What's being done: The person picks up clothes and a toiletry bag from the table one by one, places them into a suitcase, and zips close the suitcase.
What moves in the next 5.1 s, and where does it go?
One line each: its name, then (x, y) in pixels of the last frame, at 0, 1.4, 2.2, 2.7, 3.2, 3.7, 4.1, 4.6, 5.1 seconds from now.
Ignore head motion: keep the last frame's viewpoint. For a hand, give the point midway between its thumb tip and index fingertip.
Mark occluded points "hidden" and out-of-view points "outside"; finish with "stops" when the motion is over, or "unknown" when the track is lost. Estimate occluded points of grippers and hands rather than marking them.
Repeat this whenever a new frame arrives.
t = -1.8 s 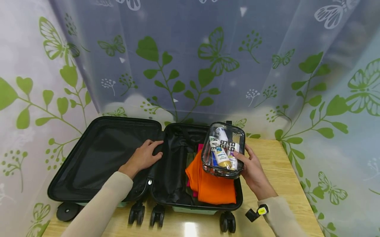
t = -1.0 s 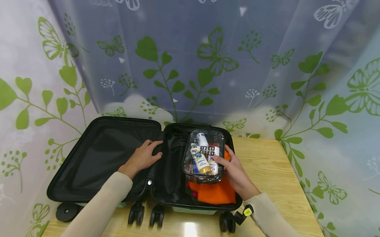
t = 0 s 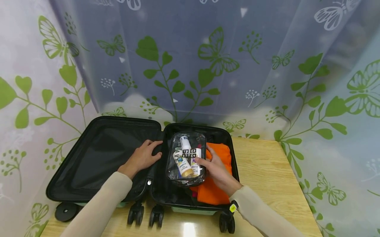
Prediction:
clear toiletry bag: (186, 159) (178, 164) stops
right hand: (201, 149) (190, 155) (188, 156) (188, 157) (189, 160) (192, 159) (201, 160) (211, 160) (222, 158)

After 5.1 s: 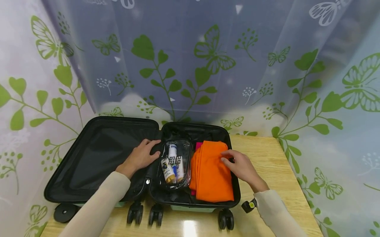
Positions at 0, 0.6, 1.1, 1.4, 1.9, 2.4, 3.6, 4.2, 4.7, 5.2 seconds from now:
left hand: (162, 144) (161, 144) (161, 144) (161, 144) (161, 144) (162, 145) (137, 146) (117, 146) (98, 148) (88, 153)
right hand: (219, 156) (228, 152) (229, 155) (228, 157) stops

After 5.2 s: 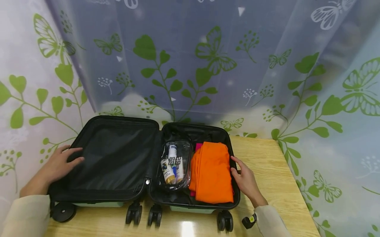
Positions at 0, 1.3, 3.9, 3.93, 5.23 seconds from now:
right hand: (229, 160) (235, 160) stops

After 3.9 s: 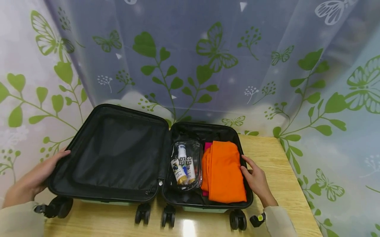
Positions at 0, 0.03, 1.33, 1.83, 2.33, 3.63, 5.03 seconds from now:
mint green suitcase: (153, 162) (153, 162) (152, 160) (152, 158) (151, 156) (154, 151) (159, 147)

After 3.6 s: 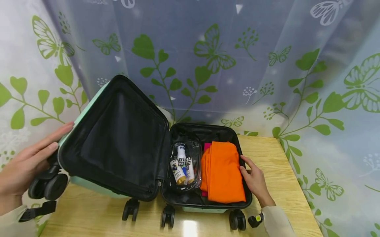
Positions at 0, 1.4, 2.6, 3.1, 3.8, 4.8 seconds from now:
mint green suitcase: (153, 151) (158, 148) (166, 147) (170, 148) (181, 148) (190, 149)
left hand: (73, 135) (96, 132) (125, 130) (139, 129) (166, 132) (199, 140)

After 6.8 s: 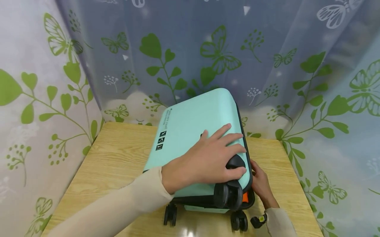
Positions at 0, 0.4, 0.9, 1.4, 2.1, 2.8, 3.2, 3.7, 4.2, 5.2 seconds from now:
mint green suitcase: (200, 153) (200, 155) (202, 157) (203, 158) (205, 159) (208, 160) (210, 161) stops
left hand: (241, 159) (246, 162) (252, 172) (254, 175) (256, 177) (251, 174) (225, 157) (193, 147) (180, 141) (180, 139)

